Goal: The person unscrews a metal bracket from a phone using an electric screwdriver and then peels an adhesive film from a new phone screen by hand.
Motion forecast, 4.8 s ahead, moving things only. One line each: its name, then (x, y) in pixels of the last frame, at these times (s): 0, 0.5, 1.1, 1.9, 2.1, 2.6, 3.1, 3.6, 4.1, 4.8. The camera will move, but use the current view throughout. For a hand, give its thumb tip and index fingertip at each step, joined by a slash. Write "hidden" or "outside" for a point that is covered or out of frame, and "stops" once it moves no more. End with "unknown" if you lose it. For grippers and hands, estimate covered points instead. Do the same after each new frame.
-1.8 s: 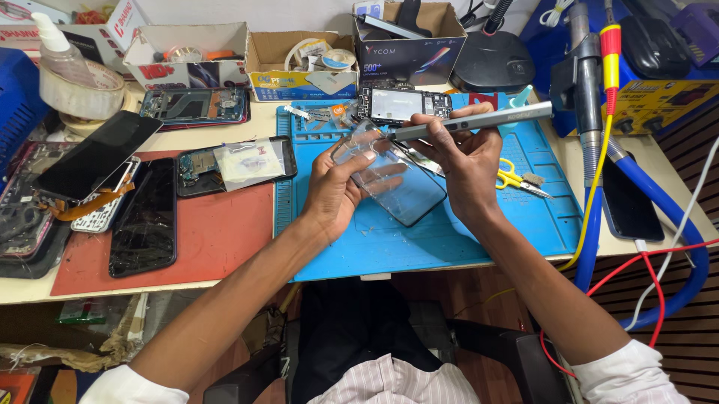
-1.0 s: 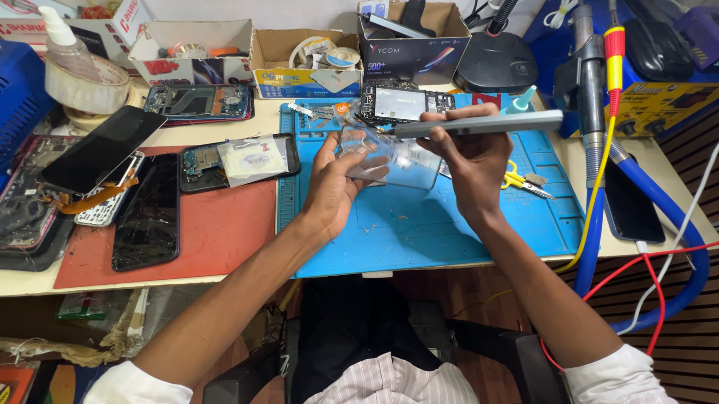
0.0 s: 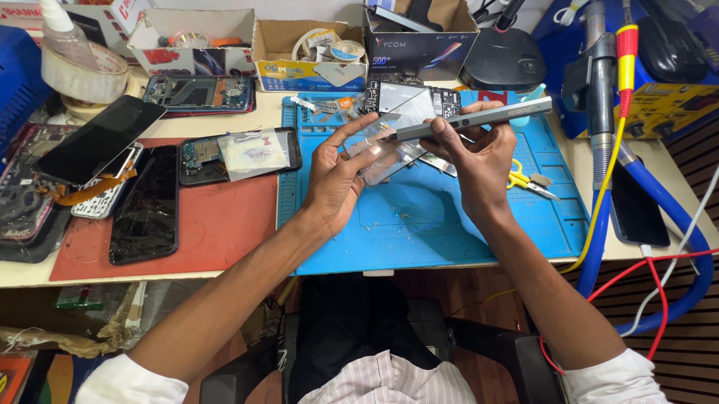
clear phone screen glass: (392, 138) (392, 139) (392, 140) (393, 137) (394, 133) (397, 132) (397, 129) (393, 120) stops
left hand: (378, 150)/(374, 116) (379, 152)/(375, 117) (375, 151)/(375, 117) (376, 148)/(373, 113) (376, 146)/(375, 112) (367, 138)/(376, 106) (381, 155)/(375, 109) stops
right hand: (439, 122)/(461, 113) (438, 124)/(458, 113) (434, 125)/(456, 116) (434, 125)/(451, 120) (434, 124)/(451, 121) (439, 121)/(448, 121) (440, 121)/(456, 116) (436, 122)/(454, 116) (436, 122)/(450, 118) (433, 122)/(448, 119)

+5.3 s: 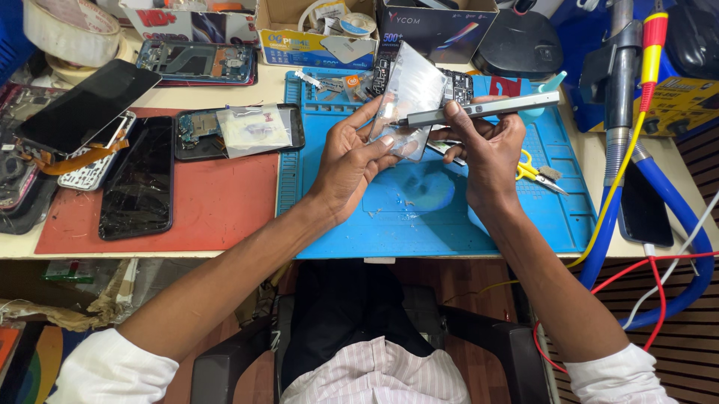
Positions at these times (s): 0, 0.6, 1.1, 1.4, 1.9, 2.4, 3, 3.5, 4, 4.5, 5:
left hand: (394, 139)/(390, 94) (392, 140)/(387, 94) (387, 134)/(392, 94) (392, 125)/(393, 94) (388, 126)/(386, 95) (372, 123)/(390, 94) (375, 124)/(391, 97) (379, 142)/(389, 96) stops

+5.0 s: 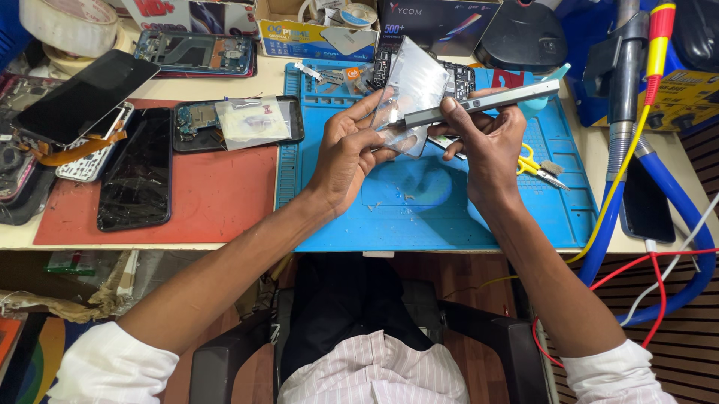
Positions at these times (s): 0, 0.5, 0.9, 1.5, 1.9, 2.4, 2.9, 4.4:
left hand: (382, 134)/(391, 88) (381, 136)/(392, 87) (380, 134)/(394, 88) (372, 121)/(388, 91) (371, 120)/(382, 86) (376, 126)/(385, 95) (387, 145)/(383, 99) (395, 150)/(384, 85)

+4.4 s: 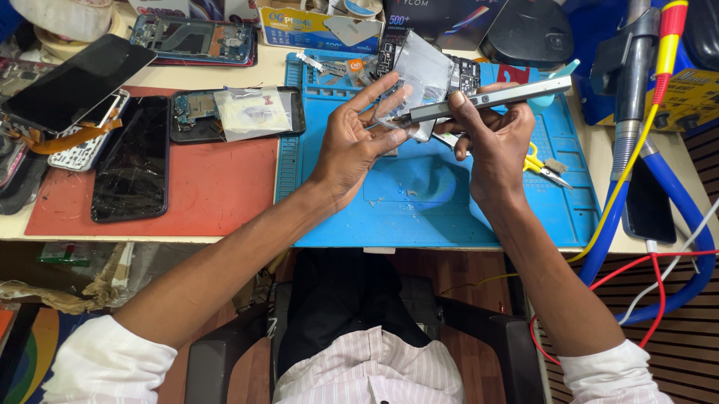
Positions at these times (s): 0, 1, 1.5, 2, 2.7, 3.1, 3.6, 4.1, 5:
clear phone screen glass: (417, 86) (421, 78) (422, 77) (421, 76) (420, 75) (417, 77) (417, 75) (419, 86) (421, 119)
left hand: (403, 141)/(393, 74) (396, 124)/(382, 90) (397, 124)/(384, 88) (394, 122)/(382, 87) (397, 134)/(380, 87) (397, 132)/(381, 74) (396, 131)/(383, 69) (399, 125)/(380, 82) (395, 114)/(401, 97)
right hand: (457, 98)/(477, 94) (461, 94)/(483, 88) (462, 93)/(485, 90) (462, 94)/(484, 89) (458, 95)/(479, 90) (457, 94)/(479, 89) (456, 95)/(479, 88) (469, 91)/(494, 87) (468, 91)/(492, 86)

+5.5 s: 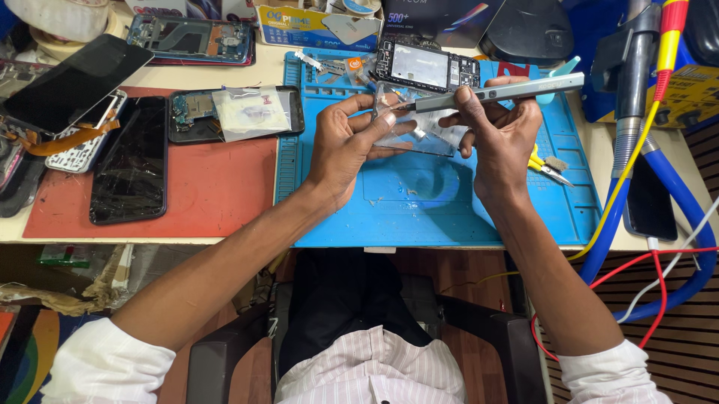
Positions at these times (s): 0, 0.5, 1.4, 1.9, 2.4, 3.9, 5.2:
gray electric screwdriver: (497, 93) (495, 94) (497, 95) (497, 95) (495, 96) (496, 94) (513, 89)
clear phone screen glass: (420, 119) (421, 119) (422, 118) (422, 117) (421, 118) (418, 116) (409, 130)
left hand: (394, 116)/(399, 101) (395, 118)/(398, 99) (395, 116)/(400, 93) (394, 113)/(398, 91) (394, 113)/(398, 90) (387, 107)/(392, 93) (398, 112)/(399, 75)
right hand: (463, 94)/(489, 85) (463, 95)/(487, 86) (466, 92)/(488, 88) (465, 93)/(486, 89) (462, 94)/(483, 90) (465, 93)/(488, 87) (479, 85)/(503, 76)

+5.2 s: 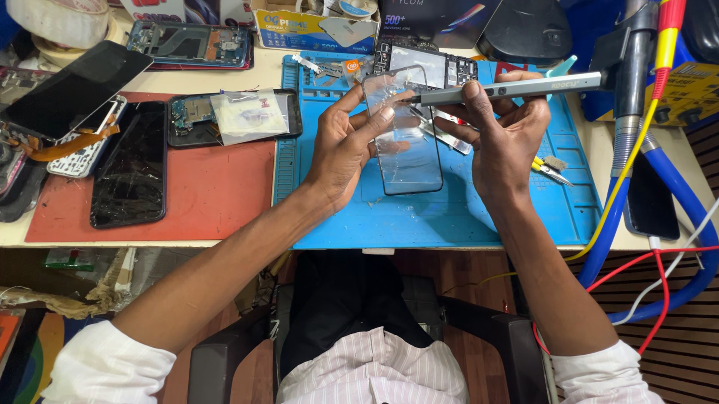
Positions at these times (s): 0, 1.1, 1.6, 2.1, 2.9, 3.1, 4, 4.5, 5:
left hand: (392, 113)/(393, 76) (395, 121)/(393, 83) (397, 123)/(395, 85) (395, 122)/(394, 83) (397, 130)/(395, 85) stops

